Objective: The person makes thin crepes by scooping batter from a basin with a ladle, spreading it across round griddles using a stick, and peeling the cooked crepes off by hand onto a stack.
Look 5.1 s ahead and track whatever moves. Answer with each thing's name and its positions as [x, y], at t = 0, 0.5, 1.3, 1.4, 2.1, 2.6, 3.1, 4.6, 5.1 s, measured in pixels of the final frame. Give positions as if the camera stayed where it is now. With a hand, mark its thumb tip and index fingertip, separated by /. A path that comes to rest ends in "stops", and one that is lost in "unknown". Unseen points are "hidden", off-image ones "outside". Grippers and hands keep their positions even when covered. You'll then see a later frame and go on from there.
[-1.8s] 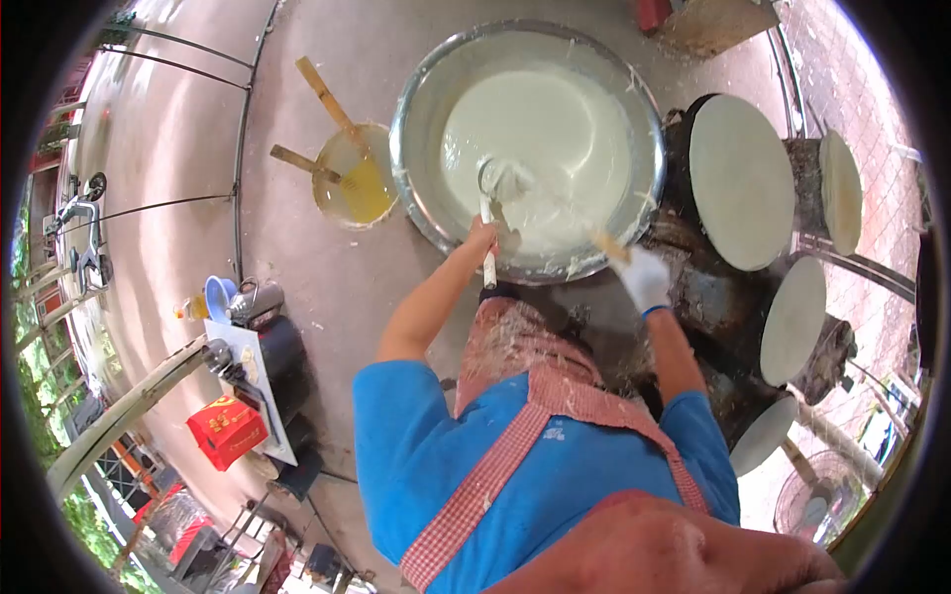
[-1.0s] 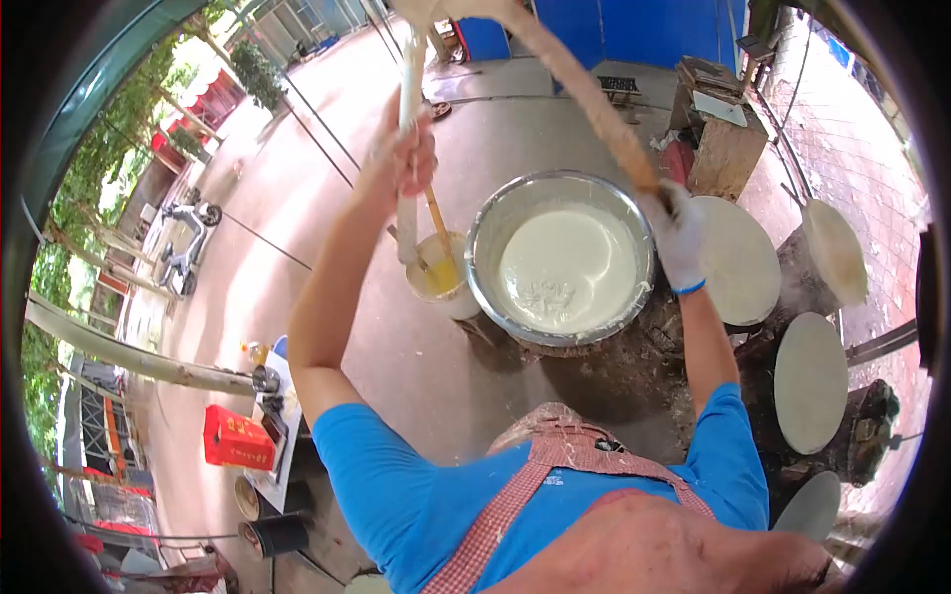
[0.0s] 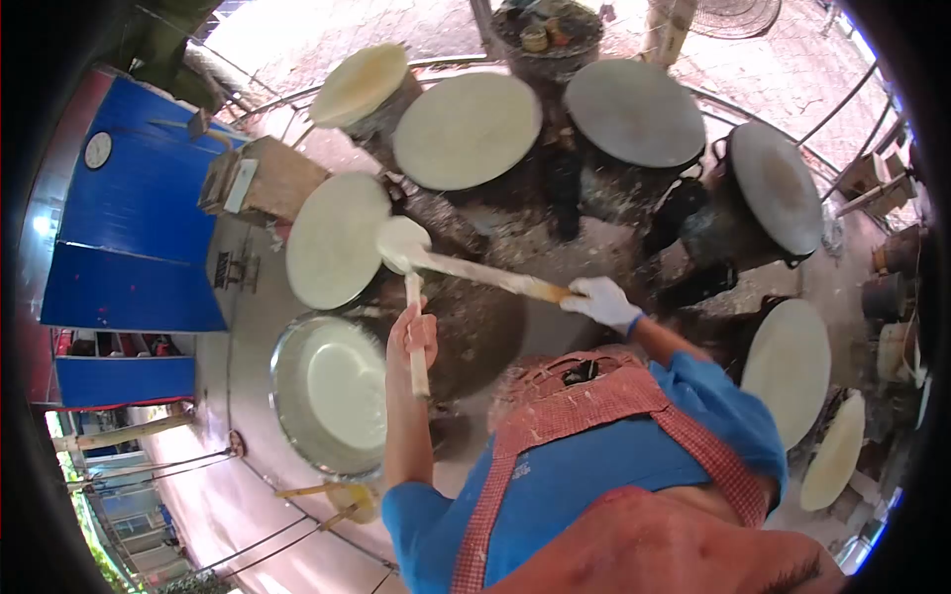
metal ladle with white handle: [413, 294] [631, 93] [584, 85] [563, 122] [537, 148] [549, 195] [535, 223] [497, 252] [468, 243]
long wooden spreading stick: [490, 276] [722, 120] [652, 85] [678, 100] [678, 94] [646, 86] [641, 110] [717, 190] [663, 178]
left hand: [413, 306]/[419, 309] [641, 111]/[630, 100] [584, 105]/[577, 79] [562, 147]/[558, 123] [544, 182]/[530, 156] [562, 221]/[543, 205] [553, 244]/[534, 235] [499, 273]/[492, 269] [455, 279]/[474, 254]
right hand: [569, 306]/[573, 298] [753, 204]/[757, 192] [671, 126]/[673, 123] [684, 130]/[687, 130] [691, 135]/[686, 134] [695, 123]/[688, 124] [696, 133]/[688, 133] [756, 246]/[750, 245] [659, 230]/[667, 229]

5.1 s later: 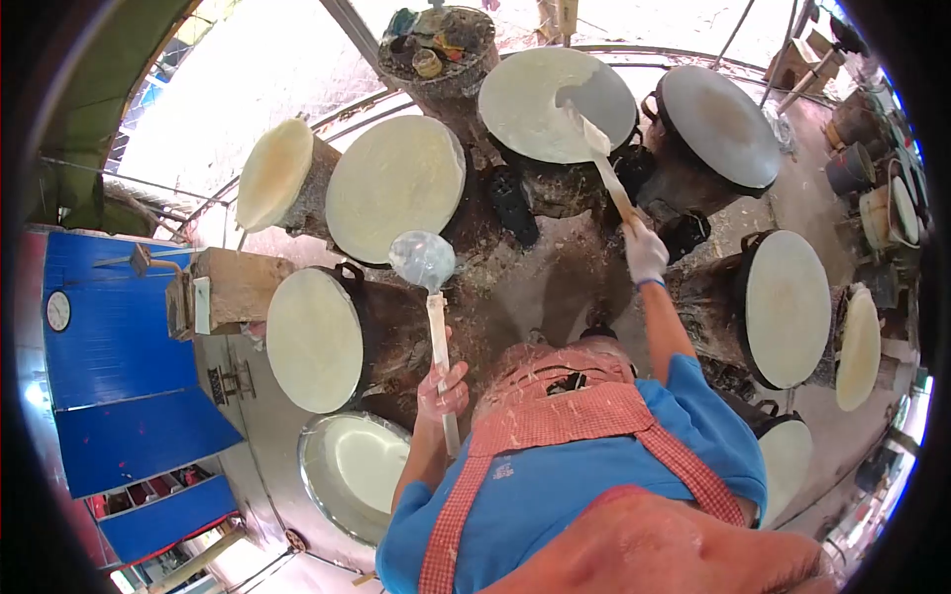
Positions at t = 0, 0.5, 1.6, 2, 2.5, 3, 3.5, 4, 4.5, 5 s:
metal ladle with white handle: [437, 327] [457, 329] [510, 276] [494, 282] [482, 259] [503, 149] [503, 187] [458, 327] [411, 511] [424, 495]
long wooden spreading stick: [606, 171] [583, 144] [607, 68] [631, 98] [615, 95] [649, 128] [574, 149] [479, 196] [376, 456] [393, 476]
left hand: [438, 369]/[447, 333] [458, 367]/[465, 338] [505, 302]/[507, 313] [490, 305]/[490, 316] [478, 281]/[480, 298] [521, 158]/[510, 160] [513, 202]/[517, 201] [456, 329]/[463, 317] [423, 511]/[418, 506] [429, 491]/[431, 490]
right hand: [619, 226]/[626, 221] [601, 190]/[603, 186] [634, 107]/[635, 108] [639, 147]/[636, 146] [641, 127]/[643, 126] [664, 170]/[668, 165] [627, 208]/[629, 192] [547, 230]/[546, 230] [389, 432]/[386, 417] [407, 462]/[406, 446]

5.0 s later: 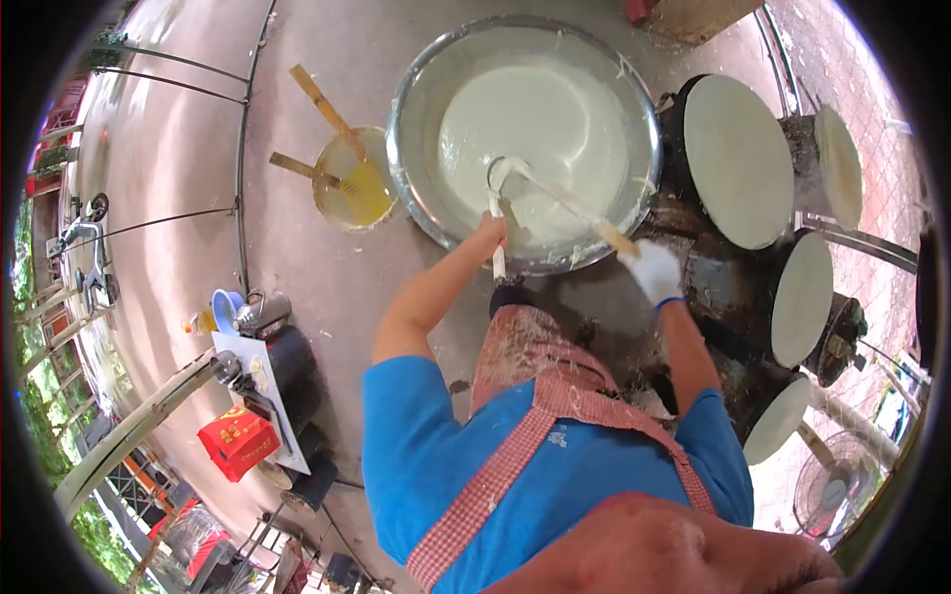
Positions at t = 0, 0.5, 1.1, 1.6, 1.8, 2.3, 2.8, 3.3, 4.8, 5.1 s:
metal ladle with white handle: [495, 209] [589, 230] [620, 295] [729, 427] [729, 498] [721, 513] [754, 534] [753, 473] stops
long wooden spreading stick: [574, 208] [675, 231] [668, 300] [690, 461] [680, 511] [692, 540] [693, 538] [704, 537] [710, 527] [714, 514]
left hand: [505, 221]/[502, 220] [594, 253]/[588, 237] [613, 301]/[621, 289] [734, 422]/[730, 433] [731, 494]/[725, 497] [715, 511]/[718, 514] [747, 522]/[757, 529] [751, 463]/[756, 467] [745, 477]/[754, 463] [744, 478]/[751, 464]
right hand: [617, 261]/[633, 260] [693, 300]/[707, 281] [682, 374]/[679, 365] [658, 492]/[654, 486] [627, 538]/[623, 537] [669, 540]/[667, 543] [685, 533]/[682, 531] [697, 533]/[695, 530] [686, 541]/[686, 536] [685, 536]/[686, 529]

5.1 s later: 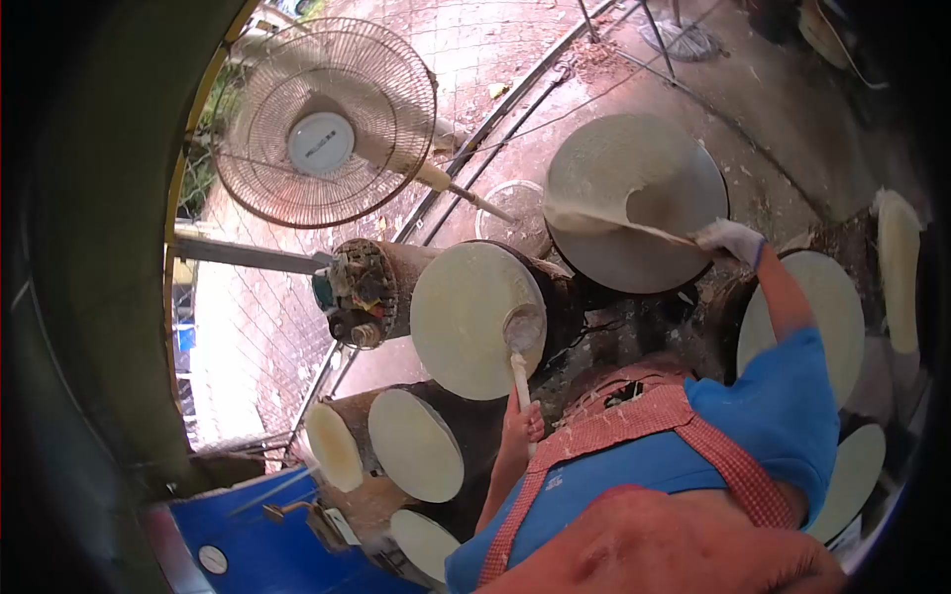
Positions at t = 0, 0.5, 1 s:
metal ladle with white handle: [520, 377] [518, 396] [521, 403]
left hand: [539, 407]/[522, 380] [535, 419]/[517, 399] [536, 429]/[520, 408]
right hand: [698, 235]/[689, 234] [709, 232]/[700, 230] [718, 229]/[705, 224]

